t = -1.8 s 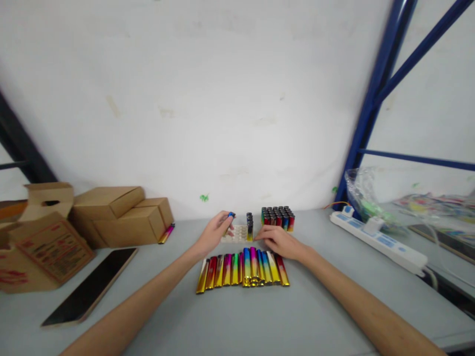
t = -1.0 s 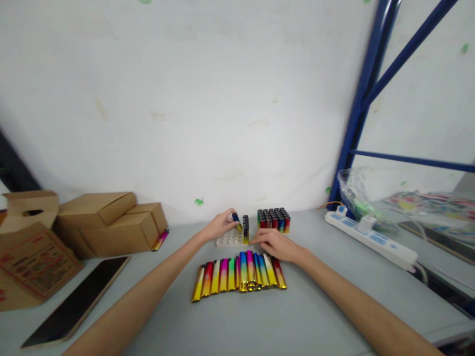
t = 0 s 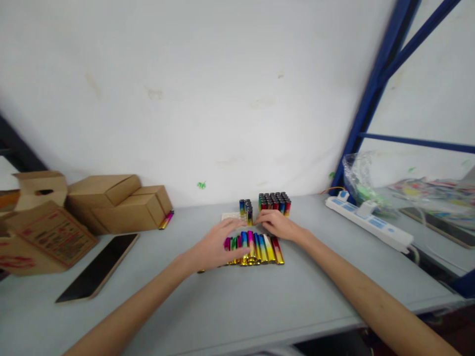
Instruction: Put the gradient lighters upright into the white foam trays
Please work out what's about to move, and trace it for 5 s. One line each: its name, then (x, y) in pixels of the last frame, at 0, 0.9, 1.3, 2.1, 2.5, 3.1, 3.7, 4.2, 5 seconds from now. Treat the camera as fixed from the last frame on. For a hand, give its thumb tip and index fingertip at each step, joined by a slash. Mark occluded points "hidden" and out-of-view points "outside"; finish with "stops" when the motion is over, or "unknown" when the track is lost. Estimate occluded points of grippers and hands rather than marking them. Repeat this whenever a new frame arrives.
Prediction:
blue-gold gradient lighter: (245, 244) (230, 228) (222, 231) (219, 228) (231, 206) (224, 218) (235, 213) (243, 209) (243, 209)
left hand: (247, 248)/(250, 224) (238, 234)/(234, 216) (235, 227)/(228, 238) (231, 225)/(226, 236) (240, 205)/(239, 208) (233, 214)/(225, 226) unknown

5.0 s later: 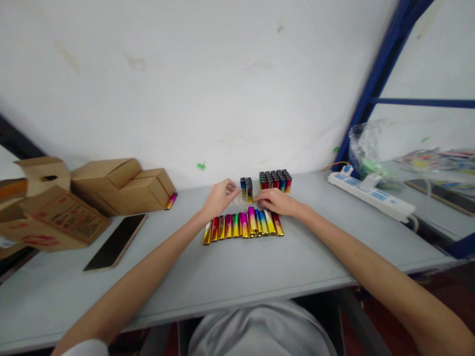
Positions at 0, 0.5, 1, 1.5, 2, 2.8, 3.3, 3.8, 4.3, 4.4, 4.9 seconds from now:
magenta-gold gradient lighter: (252, 220) (252, 220) (232, 199) (225, 204) (223, 206) (234, 189) (242, 189) stops
left hand: (244, 191)/(239, 188) (258, 230)/(259, 212) (238, 203)/(232, 182) (237, 198)/(232, 210) (233, 202)/(224, 216) (239, 183)/(239, 188) (244, 190)/(243, 185) (246, 190)/(245, 185) (247, 194)/(245, 194) (246, 194)/(244, 194) (265, 235)/(265, 213)

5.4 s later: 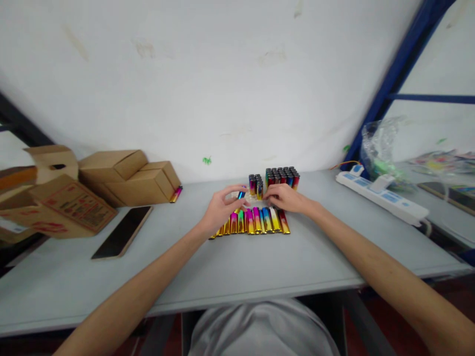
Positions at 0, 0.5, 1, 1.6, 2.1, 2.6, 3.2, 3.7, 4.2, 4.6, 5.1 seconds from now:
blue-gold gradient lighter: (240, 198) (240, 200) (234, 203) (235, 201) (249, 187) (252, 186) stops
silver-gold gradient lighter: (275, 220) (275, 220) (275, 220) (275, 220) (275, 220) (275, 220) (275, 220) (275, 220) (276, 218) (250, 199) (242, 197)
left hand: (248, 201)/(248, 191) (247, 195)/(246, 193) (247, 199)/(236, 213) (247, 196)/(242, 205) (254, 187)/(252, 184) (252, 189)/(255, 186) (255, 194)/(256, 182) (271, 212)/(268, 201) (284, 230)/(279, 210) (258, 205)/(261, 197) (254, 201)/(246, 193)

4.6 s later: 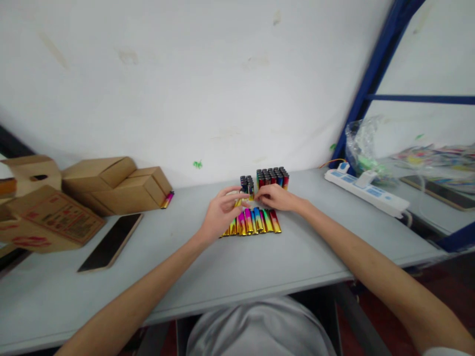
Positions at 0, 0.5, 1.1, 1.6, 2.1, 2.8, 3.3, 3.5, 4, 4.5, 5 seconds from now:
silver-gold gradient lighter: (240, 201) (232, 200) (224, 204) (226, 203) (241, 189) (244, 190) (244, 190) hidden hidden hidden hidden
blue-gold gradient lighter: (258, 220) (258, 220) (258, 220) (258, 220) (258, 220) (258, 220) (258, 218) (255, 210) (237, 202) (228, 205) (225, 208)
left hand: (248, 206)/(250, 198) (243, 203)/(236, 196) (234, 200)/(222, 215) (237, 199)/(231, 209) (245, 190)/(245, 187) (247, 195)/(243, 184) (265, 232)/(265, 211) (261, 222)/(262, 204) (246, 208)/(238, 184) (242, 201)/(235, 212) (235, 206)/(228, 218)

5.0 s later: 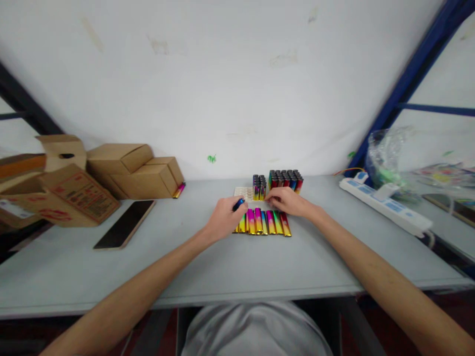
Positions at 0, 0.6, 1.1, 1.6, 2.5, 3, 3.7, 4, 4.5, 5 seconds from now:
blue-gold gradient lighter: (237, 205) (239, 177) (248, 178) (249, 183) (249, 182) (249, 182) (249, 182) (249, 182) (249, 182) hidden
magenta-gold gradient lighter: (252, 221) (252, 221) (252, 221) (252, 221) (258, 216) (244, 199) (230, 203) (228, 202) (236, 185) (247, 184)
left hand: (247, 203)/(239, 214) (245, 177)/(243, 176) (252, 180)/(250, 175) (253, 189)/(252, 185) (262, 224)/(263, 206) (251, 203)/(246, 186) (243, 199)/(229, 213) (239, 200)/(229, 213) (243, 186)/(241, 185) (251, 184)/(247, 178)

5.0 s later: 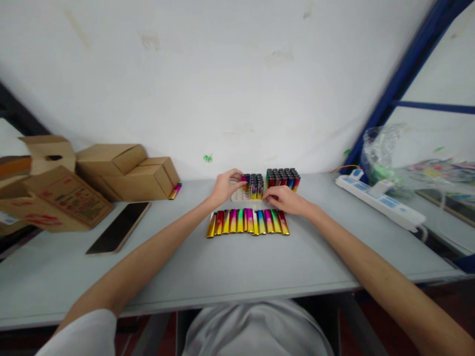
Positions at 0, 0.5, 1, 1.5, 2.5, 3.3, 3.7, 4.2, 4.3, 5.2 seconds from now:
magenta-gold gradient lighter: (249, 220) (249, 220) (249, 220) (247, 209) (229, 200) (233, 195) (246, 183) stops
left hand: (249, 184)/(244, 178) (250, 186)/(245, 181) (256, 219)/(254, 202) (252, 218)/(254, 197) (242, 195)/(231, 210) (242, 194)/(240, 198) (250, 183)/(247, 178) (251, 187)/(246, 181) (251, 189)/(244, 186) (291, 237)/(288, 219)

